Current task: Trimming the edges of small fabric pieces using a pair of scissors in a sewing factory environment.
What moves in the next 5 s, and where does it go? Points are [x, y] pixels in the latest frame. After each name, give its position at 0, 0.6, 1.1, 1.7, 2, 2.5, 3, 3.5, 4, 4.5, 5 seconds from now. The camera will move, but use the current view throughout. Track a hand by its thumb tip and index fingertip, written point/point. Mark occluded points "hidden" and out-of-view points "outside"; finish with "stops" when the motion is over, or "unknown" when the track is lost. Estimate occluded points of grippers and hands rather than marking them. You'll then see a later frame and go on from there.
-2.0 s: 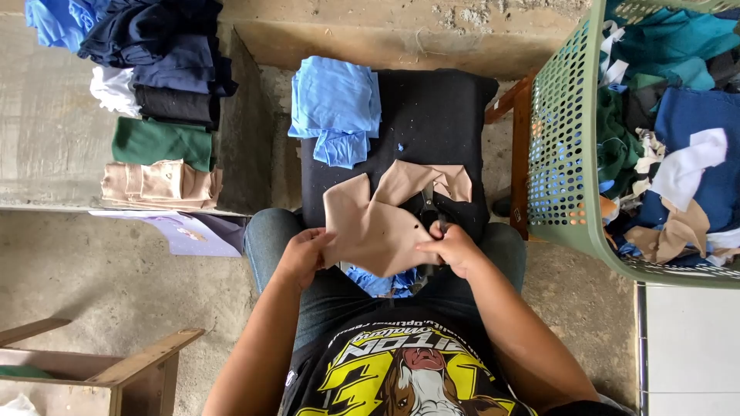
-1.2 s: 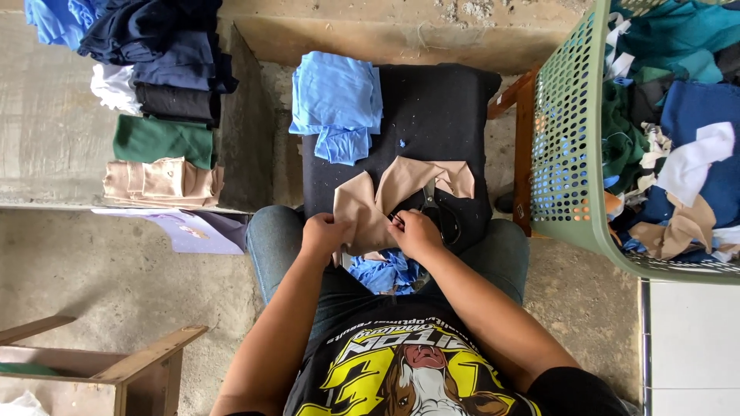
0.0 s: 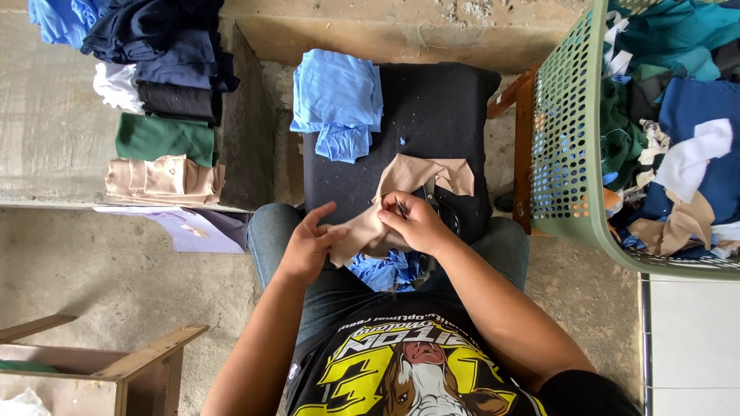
beige fabric scrap: [378, 213] [376, 211] [376, 215] [375, 217] [374, 215] [366, 216] [365, 215] [363, 215] [367, 215] stops
small thread snips: [400, 208] [406, 203] [403, 199] [393, 176] [395, 169] stops
left hand: [344, 234]/[332, 206] [331, 213]/[335, 231] [348, 236]/[365, 222] [350, 239]/[348, 211] [348, 240]/[345, 207] [340, 231]/[346, 212] [341, 235]/[327, 197] [371, 245]/[375, 229] [378, 245]/[380, 227] [366, 244]/[357, 220] [368, 248]/[360, 219]
right hand: [377, 214]/[379, 210] [379, 216]/[382, 205] [381, 211]/[378, 202] [387, 186]/[391, 183] [382, 181]/[406, 158] [372, 207]/[372, 211] [373, 202]/[374, 198] [364, 202]/[364, 198] [367, 201]/[365, 195] [411, 213]/[425, 206] [424, 225]/[435, 208]

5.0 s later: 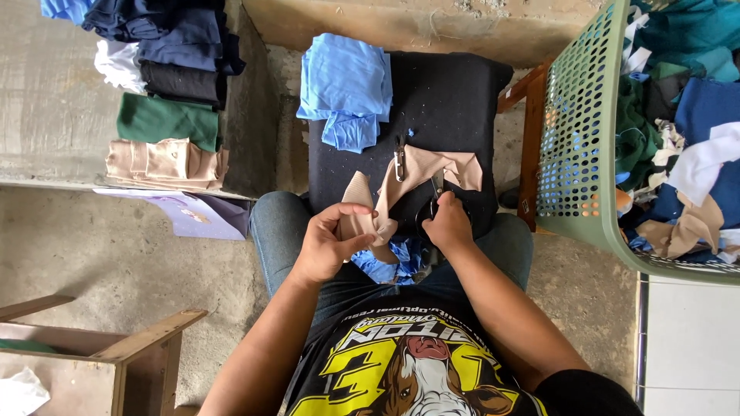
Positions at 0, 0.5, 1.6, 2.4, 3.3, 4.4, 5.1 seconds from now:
beige fabric scrap: [382, 208] [382, 209] [376, 209] [371, 212] stops
large black-handled scissors: [437, 199] [439, 203] [412, 259] [398, 264] [393, 268] [388, 266] [387, 264]
left hand: [376, 241]/[369, 212] [381, 238]/[375, 205] [368, 242]/[364, 215] [372, 250]/[370, 227] [367, 250]/[361, 220] stops
right hand: [430, 220]/[442, 203] [431, 227]/[455, 201] [428, 300]/[402, 250] [408, 302]/[388, 250] [393, 291]/[378, 256] [395, 293]/[378, 261] [393, 298]/[379, 263]

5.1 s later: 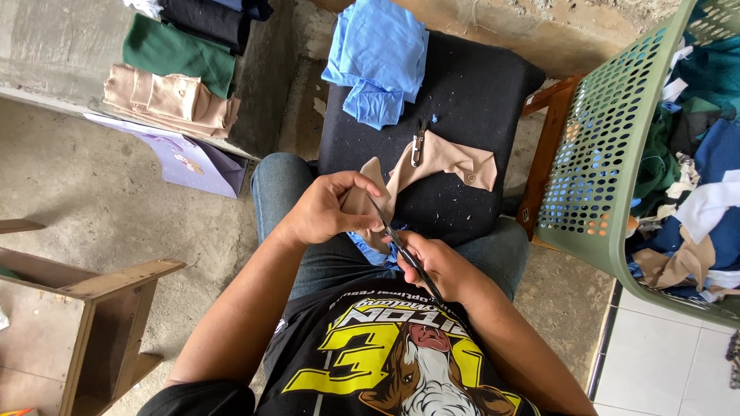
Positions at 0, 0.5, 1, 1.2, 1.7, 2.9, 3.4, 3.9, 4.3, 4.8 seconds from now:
large black-handled scissors: [402, 247] [401, 248] [401, 248] [401, 248] [400, 248] [401, 247] [412, 237] [442, 188] [443, 184] [456, 182]
left hand: [377, 227]/[378, 197] [376, 230]/[377, 192] [376, 231]/[378, 191] [378, 233]/[380, 194] [375, 232]/[377, 194] [374, 234]/[378, 188] [356, 205]/[374, 177] [380, 218]/[402, 189] [378, 203]/[393, 173] [374, 215]/[383, 197]
right hand: [401, 282]/[388, 244] [395, 277]/[389, 245] [396, 270]/[390, 243] [397, 269]/[391, 244] [398, 269]/[393, 245] [395, 272]/[390, 245] [395, 274]/[400, 234] [409, 196]/[430, 180] [406, 192]/[428, 176] [418, 191]/[439, 168]

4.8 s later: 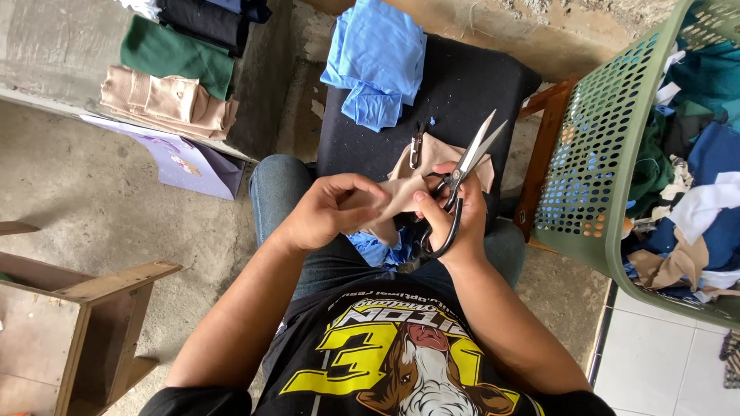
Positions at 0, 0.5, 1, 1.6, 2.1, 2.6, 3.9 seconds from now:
large black-handled scissors: [456, 183] [459, 182] [461, 184] [454, 183] [452, 192] [433, 258] [413, 248]
left hand: [374, 215]/[384, 198] [381, 212]/[387, 203] [383, 228]/[389, 213] [398, 245]/[402, 234] [387, 238]/[394, 213] [378, 227]/[386, 196] [384, 233]/[399, 192]
right hand: [418, 192]/[439, 169] [420, 192]/[441, 168] [424, 201]/[445, 173] [419, 202]/[436, 174] [435, 223]/[428, 185] [430, 307]/[420, 253] [400, 286]/[394, 245]

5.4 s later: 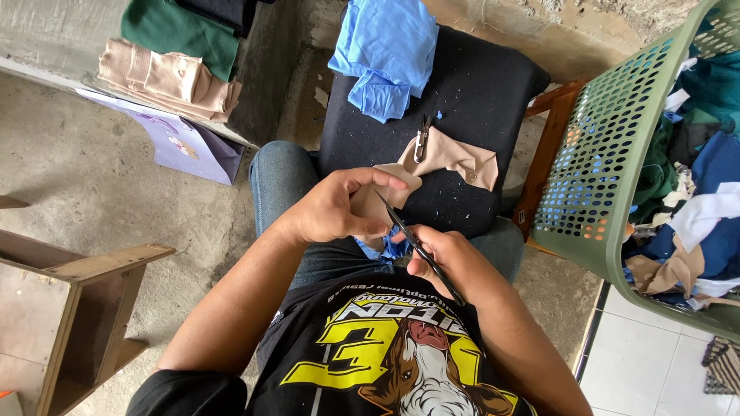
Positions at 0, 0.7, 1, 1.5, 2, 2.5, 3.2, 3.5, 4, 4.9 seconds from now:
large black-handled scissors: [414, 243] [415, 243] [414, 243] [417, 249] [424, 252] [428, 254] [422, 249] [423, 245] [424, 244] [413, 240]
left hand: [389, 230]/[407, 188] [385, 231]/[405, 182] [385, 232]/[406, 179] [381, 233]/[399, 177] [374, 221]/[405, 188] [367, 220]/[398, 182] [375, 219]/[398, 167] [378, 209]/[388, 181] [373, 219]/[386, 179] [382, 228]/[399, 183]
right hand: [403, 271]/[397, 240] [400, 274]/[396, 244] [399, 275]/[397, 246] [412, 293]/[401, 243] [433, 302]/[406, 251] [442, 302]/[411, 252] [430, 299]/[401, 247] [434, 294]/[402, 242] [432, 293]/[404, 240] [416, 288]/[397, 249]

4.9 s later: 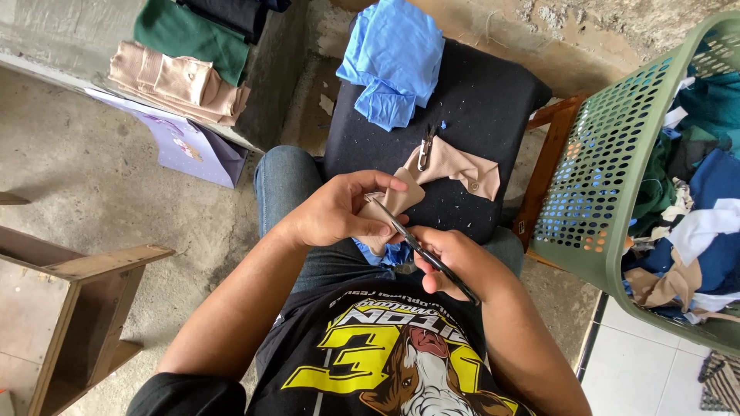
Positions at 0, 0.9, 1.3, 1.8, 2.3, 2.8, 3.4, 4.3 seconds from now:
left hand: [387, 232]/[404, 189] [394, 225]/[397, 218] [397, 223]/[397, 219] [394, 226]/[397, 224] [389, 222]/[394, 226] [380, 201]/[381, 219] [390, 198]/[387, 217] [388, 204]/[384, 222]
right hand: [421, 292]/[401, 254] [437, 290]/[394, 246] [439, 293]/[396, 248] [436, 290]/[394, 248] [435, 292]/[390, 249] [434, 291]/[392, 250] [429, 286]/[391, 245] [422, 282]/[391, 250]

